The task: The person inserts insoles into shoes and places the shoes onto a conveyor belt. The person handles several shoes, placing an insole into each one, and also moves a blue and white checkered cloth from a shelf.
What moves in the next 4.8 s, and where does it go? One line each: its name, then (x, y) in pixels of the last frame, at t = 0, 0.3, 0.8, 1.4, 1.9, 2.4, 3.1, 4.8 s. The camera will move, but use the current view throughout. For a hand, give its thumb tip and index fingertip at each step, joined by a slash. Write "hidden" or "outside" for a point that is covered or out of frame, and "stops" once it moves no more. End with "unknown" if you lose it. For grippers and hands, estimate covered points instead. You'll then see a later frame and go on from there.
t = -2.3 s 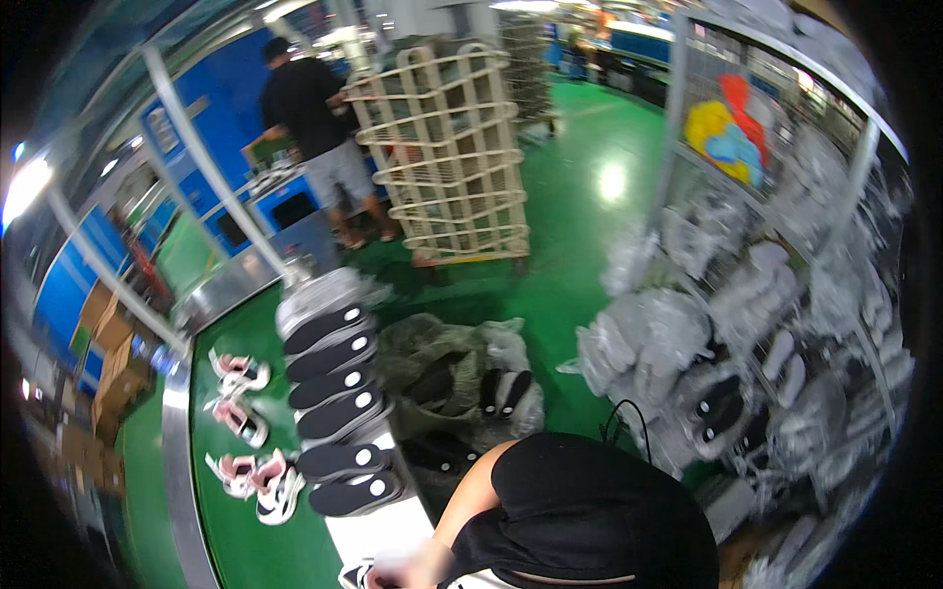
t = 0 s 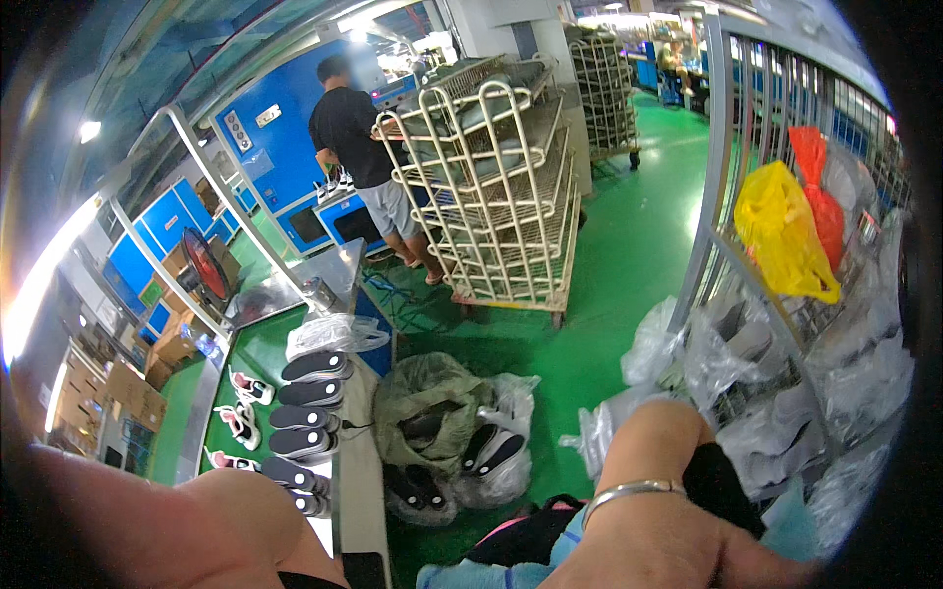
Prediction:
blue checkered cloth: (523, 567) (540, 549) outside outside outside (253, 582) (461, 509) (876, 155)
right hand: (569, 507)/(524, 464) (545, 559)/(492, 525) outside outside outside (321, 588)/(308, 548) (507, 488)/(508, 471) unknown

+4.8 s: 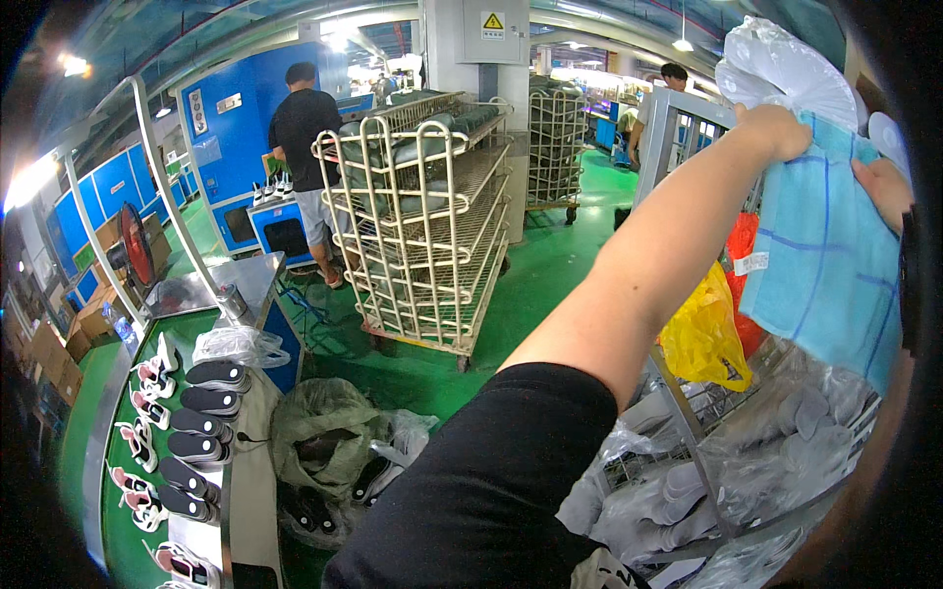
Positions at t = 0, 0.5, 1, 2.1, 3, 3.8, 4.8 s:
blue checkered cloth: (825, 250) (816, 240) (775, 237) (775, 237) (775, 237) hidden hidden
white, black and pink sneaker: outside outside outside outside outside outside (170, 586)
white, black and pink sneaker: (187, 565) (187, 565) (187, 565) (187, 565) (172, 560) (166, 565) (140, 558)
black insole: hidden hidden hidden (167, 508) (167, 508) (167, 508) (168, 575)
left hand: (805, 140)/(785, 123) (777, 110)/(758, 110) (590, 415)/(593, 383) outside (187, 576)/(175, 576) (185, 576)/(173, 576) (161, 577)/(168, 579)

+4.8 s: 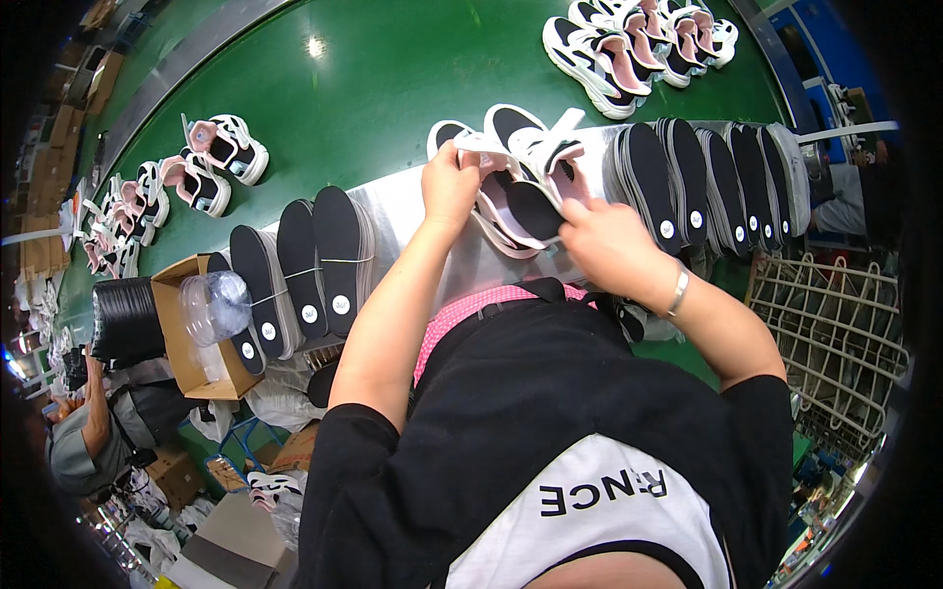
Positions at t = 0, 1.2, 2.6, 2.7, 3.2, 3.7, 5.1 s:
white, black and pink sneaker: (483, 191) (466, 177) (499, 195) (503, 190) (463, 164) stops
white, black and pink sneaker: (539, 159) (539, 159) (539, 159) (539, 159) (578, 165) (566, 170) (557, 167)
black insole: (530, 209) hidden (480, 182) stops
black insole: (688, 177) (688, 177) (688, 177) (688, 177) (693, 157) (701, 176) (582, 174)
left hand: (475, 148)/(475, 157) (496, 194)/(486, 161) (473, 145)/(491, 156) (476, 141)/(493, 153) (578, 180)/(557, 119) (559, 138)/(547, 138) (560, 150)/(546, 148)
right hand: (581, 246)/(584, 245) (514, 219)/(520, 219) (503, 162)/(496, 151) (510, 159)/(505, 152) (682, 164)/(694, 162) (704, 175)/(697, 189) (584, 206)/(584, 204)

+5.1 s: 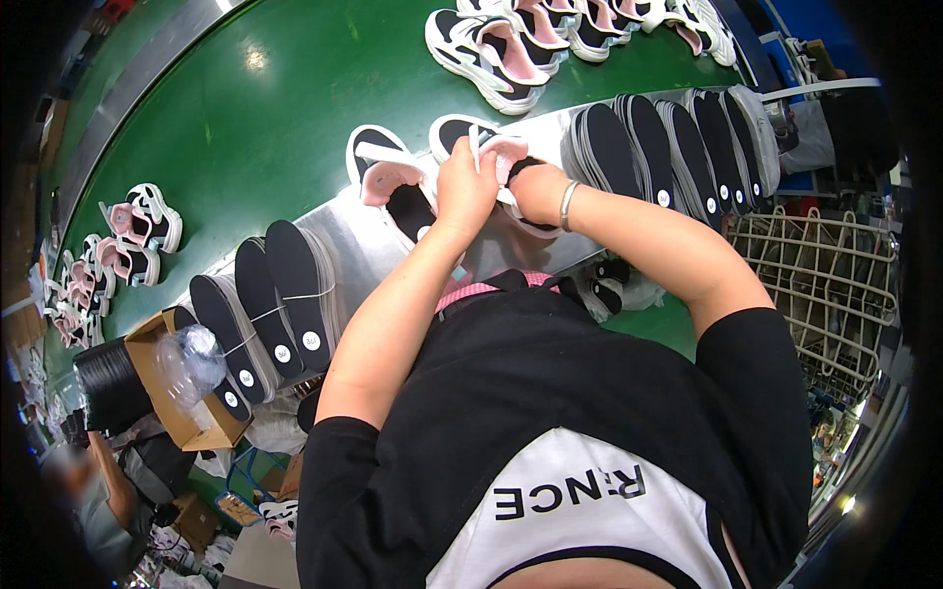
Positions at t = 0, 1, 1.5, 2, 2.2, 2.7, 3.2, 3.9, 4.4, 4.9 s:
white, black and pink sneaker: (392, 186) (392, 186) (392, 186) (392, 186) (392, 186) (392, 186) (240, 130) (185, 148) stops
white, black and pink sneaker: (494, 169) (508, 181) (501, 175) (463, 169) (460, 209) (440, 190) (303, 126) (230, 95) stops
white, black and pink sneaker: (482, 62) (482, 62) (482, 62) (482, 62) (482, 62) (482, 62) (437, 59) (395, 69) (396, 78) (383, 68)
white, black and pink sneaker: (516, 29) (516, 29) (516, 29) (516, 29) (516, 29) (516, 29) (516, 29) (443, 52) (435, 55) (435, 55)
black insole: (523, 171) (524, 208) (524, 208) (524, 208) (524, 208) (460, 215) (282, 141) (225, 96) stops
left hand: (493, 153)/(478, 151) (487, 132)/(501, 146) (501, 162)/(505, 166) (529, 198)/(513, 160) (418, 207)/(417, 194) (281, 276)/(240, 264) (263, 137)/(247, 135) (378, 91)/(360, 75) (383, 90)/(372, 73) (417, 98)/(357, 78)
right hand: (530, 205)/(530, 202) (522, 165)/(514, 147) (558, 141)/(551, 143) (556, 191)/(553, 185) (557, 195)/(552, 175) (482, 220)/(469, 191) (431, 128)/(433, 94) (427, 134)/(431, 107) (566, 171)/(586, 157) (583, 166)/(601, 144)

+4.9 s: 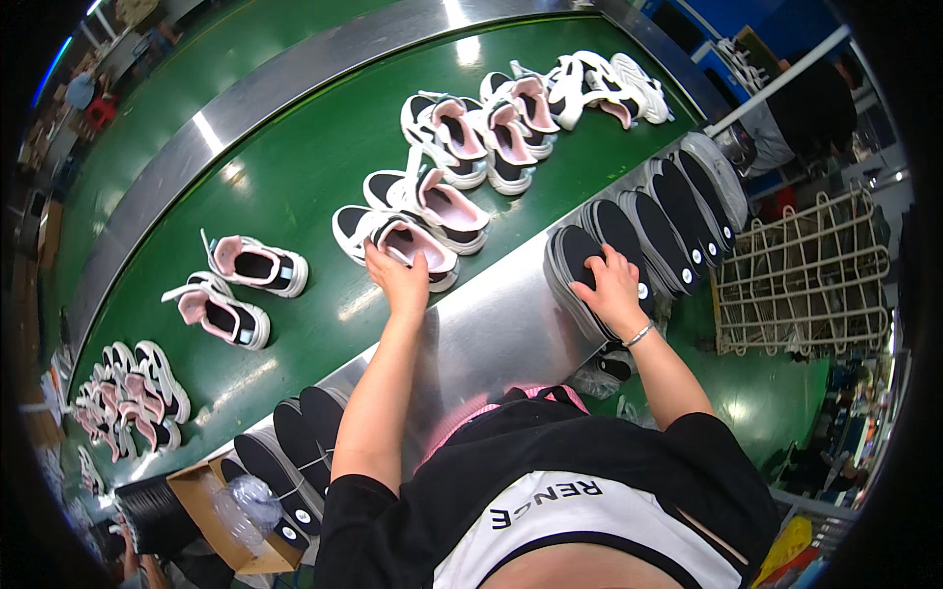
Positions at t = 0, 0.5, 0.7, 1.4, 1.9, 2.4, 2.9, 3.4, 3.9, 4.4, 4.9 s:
white, black and pink sneaker: (396, 246) (408, 274) (453, 313) (472, 316) (474, 328) (479, 327) (476, 321) (445, 314) (440, 306) (469, 310) (485, 314)
white, black and pink sneaker: (430, 208) (440, 232) (500, 278) (513, 264) stops
black insole: (585, 269) (585, 269) (585, 269) (602, 256) (550, 305) (508, 340) (510, 330) (503, 324) (497, 319) (491, 315) (469, 308)
left hand: (422, 253)/(365, 239) (411, 295)/(388, 273) (463, 349)/(441, 315) (458, 293)/(458, 289) (476, 346)/(479, 332) (479, 304)/(463, 299) (485, 300)/(458, 294) (478, 334)/(458, 302) (461, 330)/(451, 296) (469, 301)/(464, 290) (455, 279)/(472, 284)
right hand: (577, 285)/(589, 260) (480, 264)/(485, 254) (541, 326)/(547, 317) (587, 277)/(603, 263) (582, 329)/(584, 323) (545, 362)/(544, 358) (546, 357)/(548, 342) (475, 354)/(478, 346) (469, 348)/(466, 339) (513, 357)/(509, 350) (488, 295)/(480, 283)

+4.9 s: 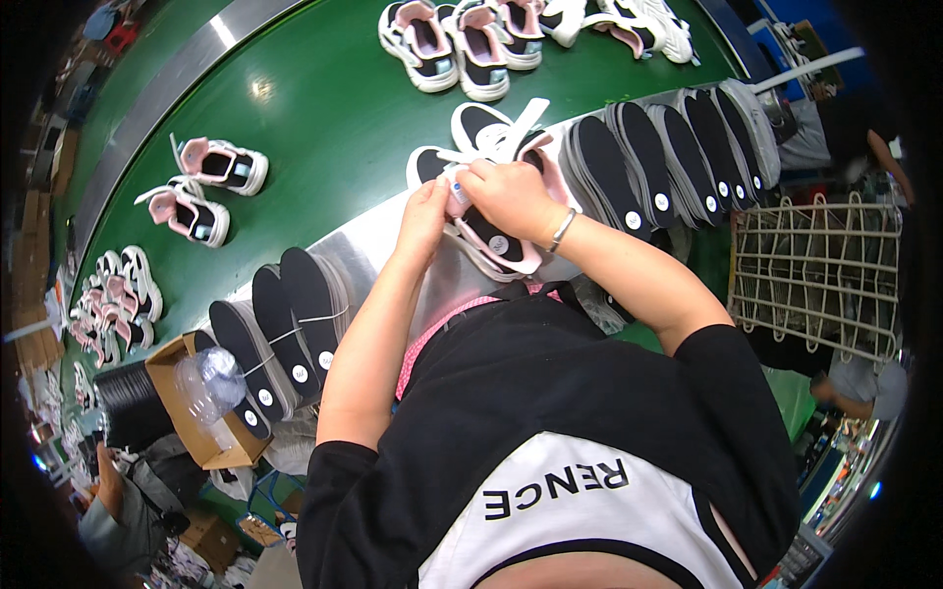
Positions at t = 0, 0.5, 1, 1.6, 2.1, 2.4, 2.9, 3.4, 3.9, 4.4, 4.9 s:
white, black and pink sneaker: (474, 218) (451, 205) (449, 183) stops
white, black and pink sneaker: (508, 150) (508, 150) (508, 150) (508, 150) (522, 178) (516, 168) (508, 167) (510, 162) (521, 169) (531, 175) (543, 183)
black insole: (682, 156) (682, 156) (659, 143) (662, 132) (603, 237) (539, 182) (531, 181) (528, 176) (542, 182) (551, 185) (561, 197)
left hand: (443, 174)/(463, 182) (455, 200)/(439, 178) (339, 245)/(340, 235) (298, 247)/(265, 230) (548, 152)/(526, 144) (525, 152)/(510, 145) (521, 155)/(510, 147) (525, 153)/(513, 140) (522, 148)/(512, 137) (524, 138)/(531, 151) (523, 129)/(532, 149)
right hand: (475, 192)/(468, 179) (499, 206)/(501, 199) (639, 174)/(651, 151) (655, 147)/(669, 145) (582, 219)/(592, 228) (552, 217)/(559, 200) (533, 208)/(536, 203) (526, 205)/(513, 194) (556, 229)/(551, 221) (554, 223)/(556, 215) (550, 157)/(547, 155)

